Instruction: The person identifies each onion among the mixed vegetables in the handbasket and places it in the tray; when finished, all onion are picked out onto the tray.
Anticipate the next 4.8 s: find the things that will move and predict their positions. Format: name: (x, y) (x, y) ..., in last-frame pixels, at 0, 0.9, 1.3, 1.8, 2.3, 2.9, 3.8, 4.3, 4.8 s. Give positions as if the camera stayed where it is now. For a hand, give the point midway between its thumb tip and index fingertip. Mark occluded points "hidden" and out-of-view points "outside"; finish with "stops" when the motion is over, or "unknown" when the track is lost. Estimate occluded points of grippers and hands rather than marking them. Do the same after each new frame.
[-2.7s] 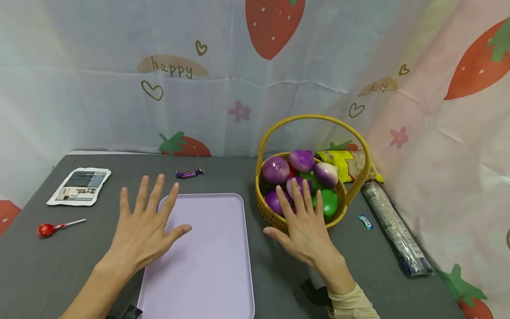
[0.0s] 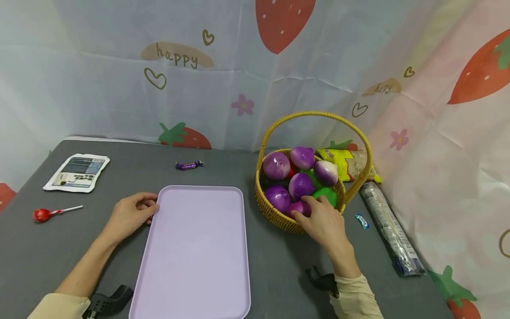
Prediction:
magenta onion: (299, 210) (302, 209) (302, 205) (275, 211) (241, 253) (233, 281) stops
right hand: (291, 202) (293, 202) (293, 196) (268, 209) (236, 247) (233, 273) (233, 263) (259, 214) (292, 180)

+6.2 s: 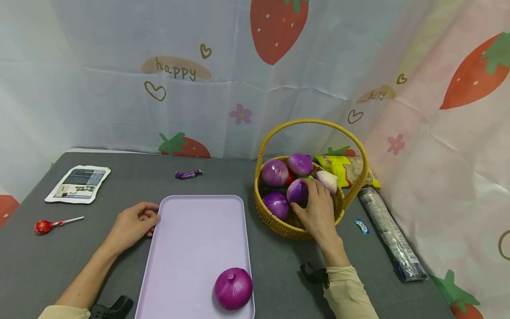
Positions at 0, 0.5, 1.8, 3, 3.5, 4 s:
dark purple onion: (299, 192) (262, 205) (229, 253) stops
right hand: (291, 190) (256, 205) (227, 248) (275, 193) (266, 199) (273, 200)

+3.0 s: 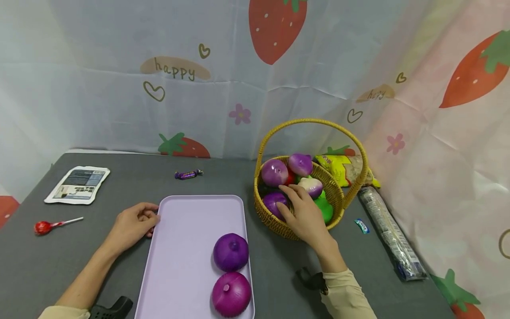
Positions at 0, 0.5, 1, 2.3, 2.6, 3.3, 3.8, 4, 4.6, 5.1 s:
large purple onion: (275, 205) (274, 202) (277, 206) (283, 199) (259, 210) (178, 297) (180, 301) (182, 298) stops
right hand: (274, 193) (266, 199) (273, 199) (276, 193) (253, 209) (176, 296) (178, 299) (179, 298) (181, 297) (223, 228)

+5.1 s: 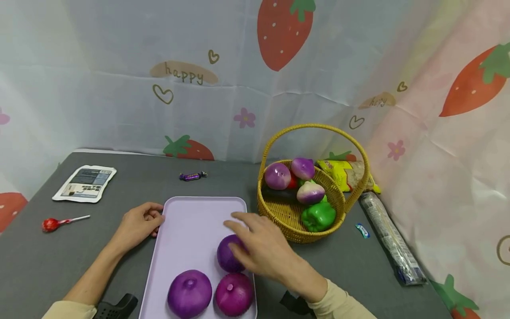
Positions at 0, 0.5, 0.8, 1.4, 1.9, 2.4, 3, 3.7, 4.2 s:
white and purple onion: (311, 193) (306, 191) (305, 193) (300, 191) (252, 214) (199, 243) (195, 253) stops
right hand: (228, 228) (298, 184) (297, 187) (291, 187) (247, 213) (202, 240) (199, 248) (198, 248) (248, 183)

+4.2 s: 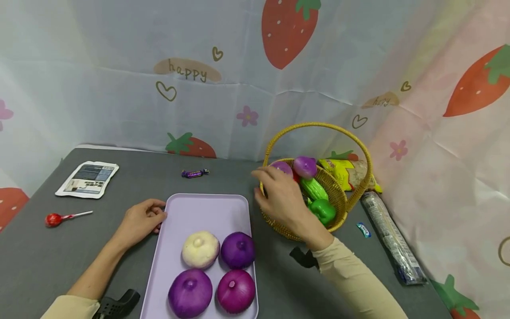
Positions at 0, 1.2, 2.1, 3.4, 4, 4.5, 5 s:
white and purple onion: (282, 169) (277, 170) (235, 211) (233, 216) stops
right hand: (251, 181) (268, 170) (233, 206) (234, 211) (260, 183) (291, 155) (291, 162)

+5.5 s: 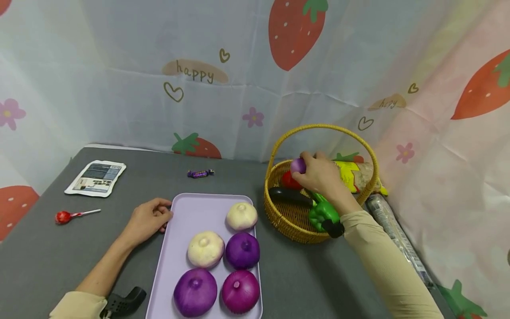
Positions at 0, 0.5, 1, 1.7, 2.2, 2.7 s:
small light purple onion: (299, 167) (236, 185) (205, 210) (206, 216) (206, 215) (211, 215)
right hand: (291, 165) (235, 182) (209, 206) (214, 210) (215, 211) unknown

